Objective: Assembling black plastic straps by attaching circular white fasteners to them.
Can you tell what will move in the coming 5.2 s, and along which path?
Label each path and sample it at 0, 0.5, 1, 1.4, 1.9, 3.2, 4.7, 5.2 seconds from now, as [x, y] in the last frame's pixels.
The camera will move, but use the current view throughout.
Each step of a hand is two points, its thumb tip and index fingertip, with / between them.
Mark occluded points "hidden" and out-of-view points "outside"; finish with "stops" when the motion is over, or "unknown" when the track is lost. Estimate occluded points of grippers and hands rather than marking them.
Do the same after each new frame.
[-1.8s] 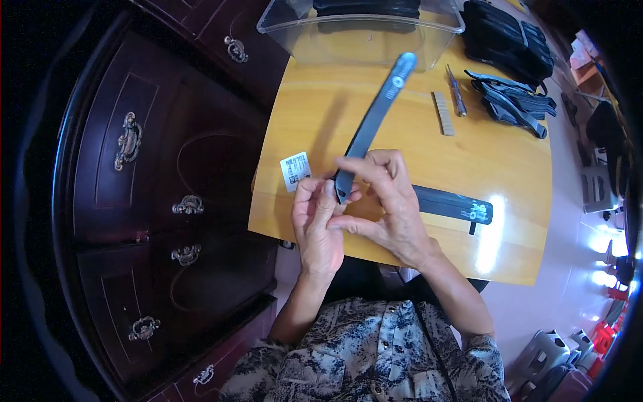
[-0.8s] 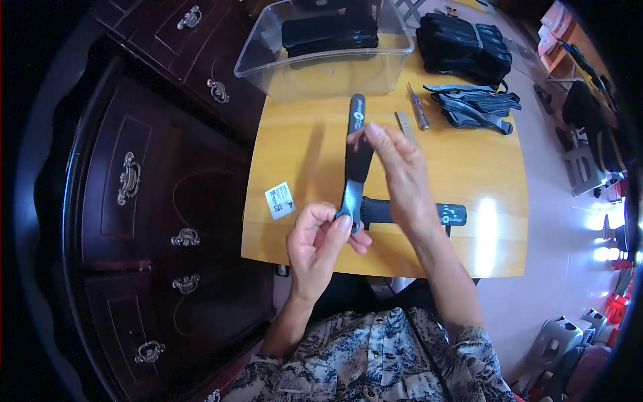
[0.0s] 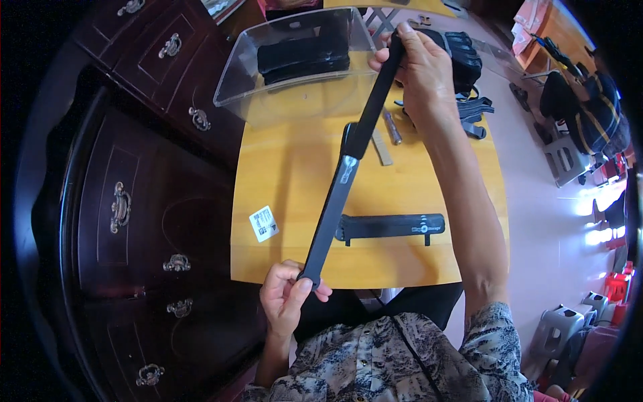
black strap with white logo: [335, 186] [305, 207] [294, 177] stops
black strap with white logo: [350, 166] [481, 59] [426, 236] [361, 267] [354, 278] [252, 306] hidden [297, 249]
left hand: [305, 278]/[304, 278] [287, 272]/[285, 272] [271, 216]/[263, 212] [358, 298]/[354, 269] [340, 300]/[334, 290] [203, 323]/[205, 325] [340, 249]/[347, 228] [357, 247]/[370, 229]
right hand: [403, 23]/[385, 35] [523, 28]/[506, 23] [474, 207]/[448, 221] [360, 302]/[356, 288] [365, 277]/[362, 282] [376, 239]/[372, 227] [439, 241]/[441, 235] [422, 250]/[419, 229]

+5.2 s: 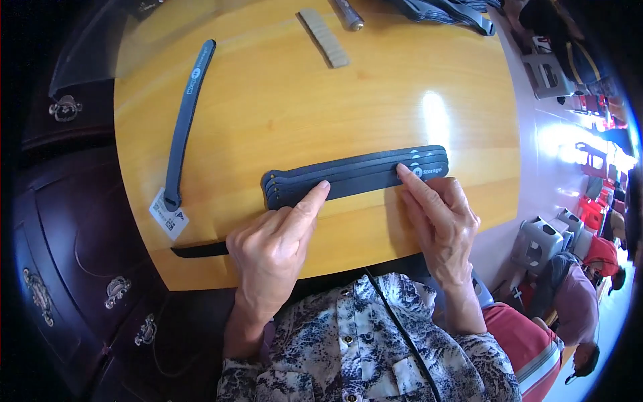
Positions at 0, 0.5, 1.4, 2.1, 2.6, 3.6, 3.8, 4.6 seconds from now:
black strap with white logo: [219, 248] [230, 257] [234, 280] [305, 326] [316, 295] [337, 249] [335, 142] [346, 108]
left hand: [310, 210]/[325, 183] [323, 206]/[322, 184] [321, 262]/[313, 249] [255, 334]/[248, 315] [277, 301]/[273, 276] [260, 266]/[258, 250] [252, 168]/[253, 149] [288, 159]/[295, 130]
right hand: [411, 198]/[406, 169] [416, 190]/[413, 167] [420, 207]/[421, 188] [339, 341]/[347, 319] [373, 306]/[363, 288] [413, 251]/[407, 228] [433, 127]/[427, 116] [442, 185]/[446, 164]

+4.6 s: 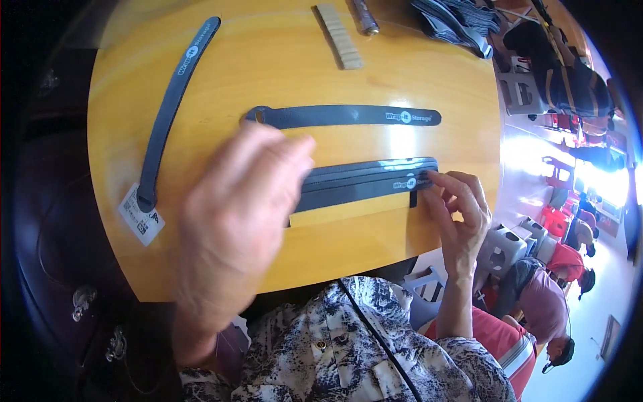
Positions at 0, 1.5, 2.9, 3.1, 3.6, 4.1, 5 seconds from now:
black strap with white logo: [352, 193] [352, 193] [373, 205] [367, 202] [304, 222] [179, 390] [363, 271]
left hand: [289, 161]/[304, 130] [420, 159]/[422, 155] [389, 195]/[395, 195] [380, 198]/[387, 198] [273, 241]/[293, 237] outside/[138, 387] [311, 281]/[309, 267]
right hand: [428, 194]/[434, 175] [426, 187]/[430, 183] [425, 180]/[421, 179] [417, 164]/[410, 167] [380, 180]/[391, 167] [388, 176]/[406, 172] [425, 234]/[416, 232]

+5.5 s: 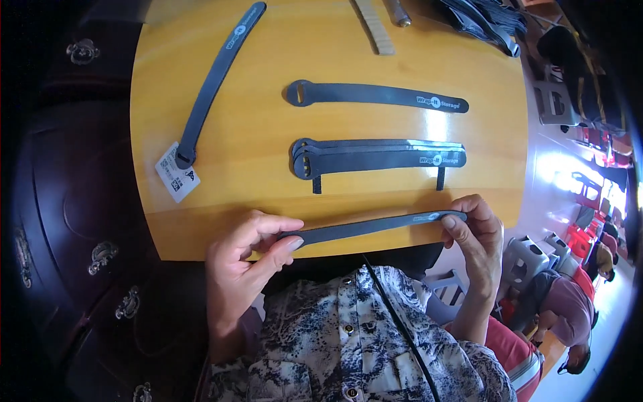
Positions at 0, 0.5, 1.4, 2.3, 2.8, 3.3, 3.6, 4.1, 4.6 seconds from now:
black strap with white logo: [372, 226] [368, 219] [382, 176] [388, 172] [389, 170] [389, 171] [385, 168] stops
left hand: [297, 242]/[295, 224] [291, 238]/[286, 221] [292, 185]/[295, 175] [303, 181]/[295, 176] [303, 181]/[297, 175] [302, 178]/[295, 175] [301, 174]/[296, 172] [299, 172]/[292, 172] [296, 174]/[289, 174]
right hand: [445, 219]/[448, 214] [463, 205]/[457, 202] [470, 179]/[468, 182] [473, 173]/[472, 181] [473, 171]/[472, 181] [473, 171]/[470, 179] [471, 170]/[469, 179] [467, 170]/[465, 176] [463, 168]/[462, 175]

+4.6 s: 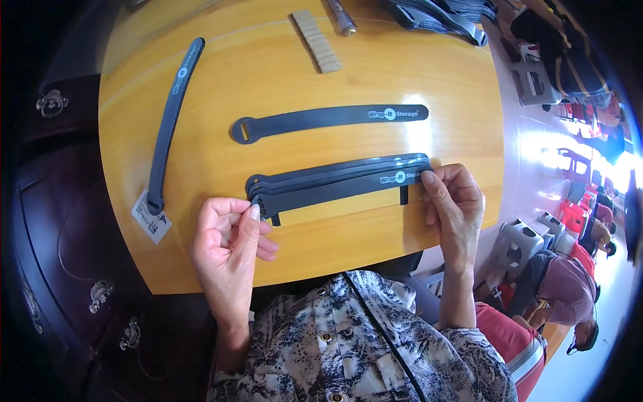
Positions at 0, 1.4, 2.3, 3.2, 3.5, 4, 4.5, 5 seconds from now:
black strap with white logo: [330, 117] [330, 117] [330, 117] [330, 117] [330, 117] [330, 117] [331, 118] [340, 190]
left hand: [255, 207]/[249, 208] [261, 209]/[254, 208] [263, 211]/[262, 206] [338, 240]/[322, 184] [338, 243]/[325, 184] [289, 261]/[270, 200] [251, 146]/[242, 100] [258, 209]/[256, 196]
right hand: [429, 174]/[430, 181] [429, 174]/[435, 182] [428, 166]/[441, 164] [341, 184]/[357, 183] [417, 156]/[423, 175] [415, 151]/[423, 171] [399, 125]/[411, 103] [423, 186]/[428, 180]

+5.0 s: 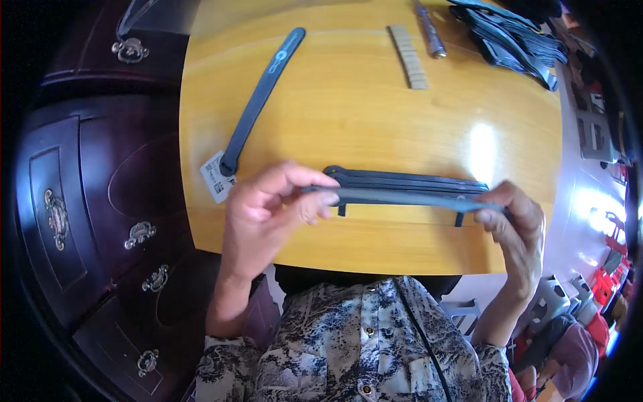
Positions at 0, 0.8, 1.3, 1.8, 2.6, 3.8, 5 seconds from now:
black strap with white logo: [404, 198] [402, 221] [407, 213] [410, 209] [409, 204] [409, 205] [401, 207]
left hand: [328, 197]/[329, 185] [322, 221]/[318, 202] [325, 216]/[322, 206] [327, 209]/[325, 209] [331, 205]/[326, 210] [332, 202]/[327, 210] [321, 200]/[313, 199]
right hand: [476, 213]/[481, 208] [461, 232]/[464, 231] [464, 223]/[470, 224] [466, 217]/[476, 224] [469, 211]/[477, 222] [467, 210]/[476, 221] [458, 211]/[466, 220]

